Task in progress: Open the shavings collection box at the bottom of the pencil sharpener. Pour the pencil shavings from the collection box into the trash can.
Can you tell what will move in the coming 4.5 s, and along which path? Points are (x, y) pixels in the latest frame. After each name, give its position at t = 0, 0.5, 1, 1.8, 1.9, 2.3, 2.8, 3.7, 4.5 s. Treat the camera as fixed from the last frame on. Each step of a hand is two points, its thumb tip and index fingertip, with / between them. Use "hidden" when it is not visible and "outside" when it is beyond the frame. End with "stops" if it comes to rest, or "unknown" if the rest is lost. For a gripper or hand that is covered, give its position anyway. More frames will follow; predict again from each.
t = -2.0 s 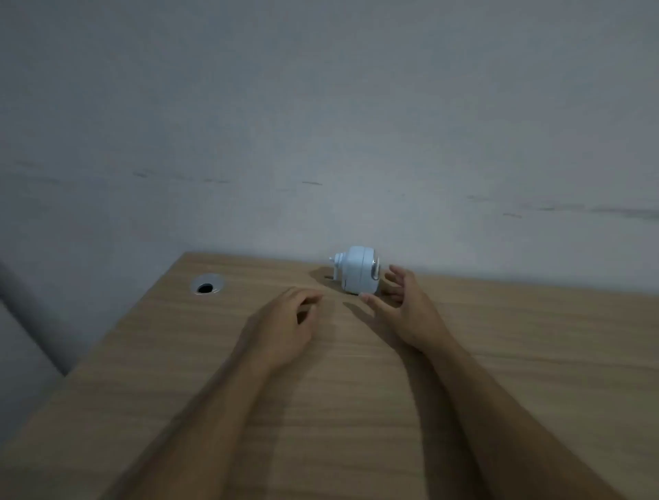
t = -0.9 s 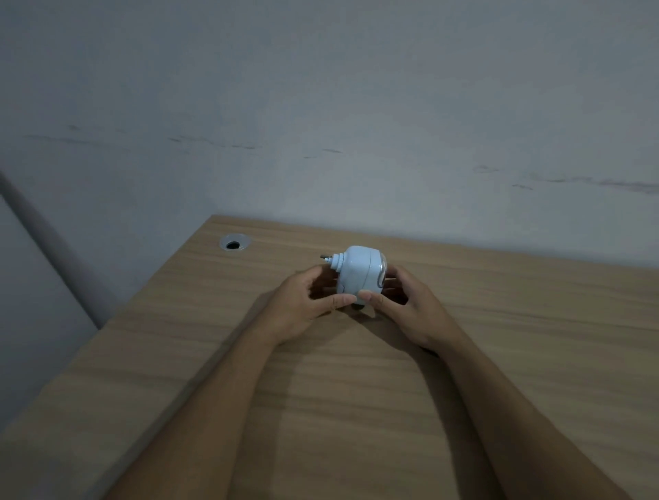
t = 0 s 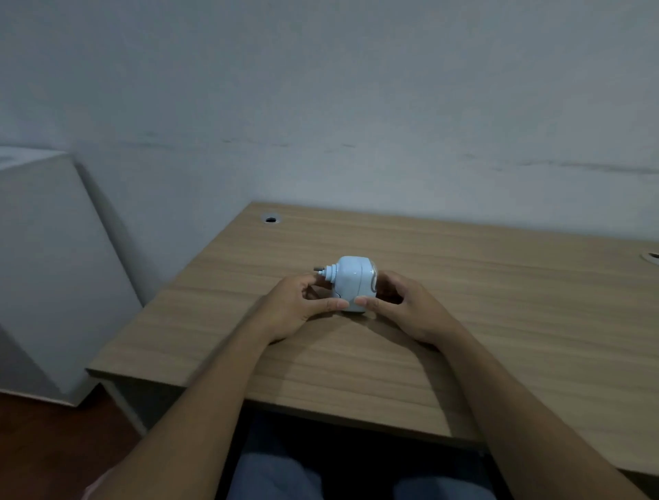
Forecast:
translucent blue shavings collection box: hidden (338, 291) (325, 296) (262, 291) (230, 288) (86, 311) outside (70, 499) (99, 491)
left hand: (344, 304)/(342, 286) (341, 300)/(341, 280) (324, 307)/(315, 281) (251, 306)/(249, 273) (218, 302)/(218, 269) (68, 333)/(75, 298) outside outside (88, 481)/outside
right hand: (360, 300)/(361, 282) (365, 299)/(365, 278) (366, 295)/(365, 276) (302, 257)/(315, 223) (262, 272)/(272, 245) (101, 336)/(112, 293) outside (82, 487)/(94, 481) (113, 478)/(113, 472)

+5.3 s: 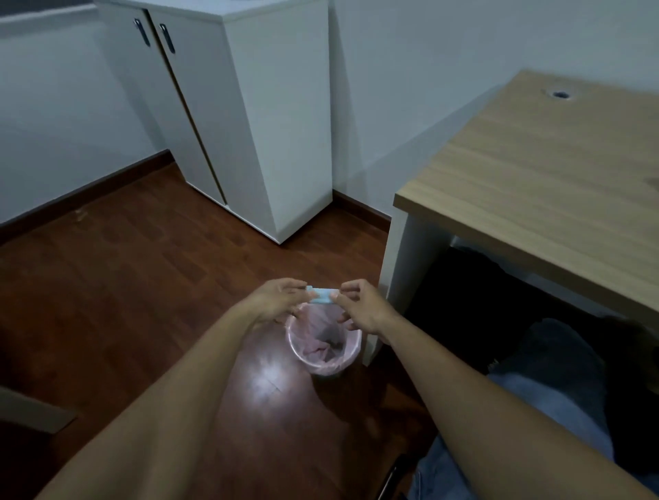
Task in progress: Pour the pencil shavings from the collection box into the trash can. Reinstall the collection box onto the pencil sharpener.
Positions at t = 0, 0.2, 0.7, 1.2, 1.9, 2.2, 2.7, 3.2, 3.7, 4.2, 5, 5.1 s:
translucent blue shavings collection box: (322, 295) (313, 281) (339, 167) (562, 129) outside outside outside outside outside hidden hidden hidden
left hand: (317, 294)/(311, 289) (304, 290)/(305, 269) (330, 178)/(325, 151) (555, 132)/(544, 94) outside outside outside outside outside outside outside outside
right hand: (335, 291)/(345, 283) (326, 288)/(335, 265) (356, 174)/(366, 148) (595, 133)/(594, 100) outside outside outside outside outside outside outside outside

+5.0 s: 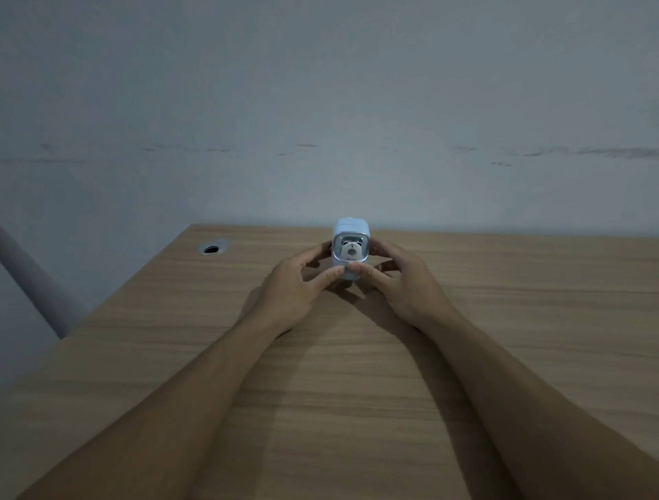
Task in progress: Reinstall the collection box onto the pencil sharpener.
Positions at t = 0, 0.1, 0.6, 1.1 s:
light blue pencil sharpener: (351, 245) (352, 238) (353, 221) (351, 225)
left hand: (346, 266)/(338, 239) (349, 254)/(339, 230) (351, 235)/(348, 219) (337, 261)/(324, 250)
right hand: (351, 264)/(353, 239) (353, 252)/(355, 229) (353, 229)/(353, 215) (361, 246)/(374, 235)

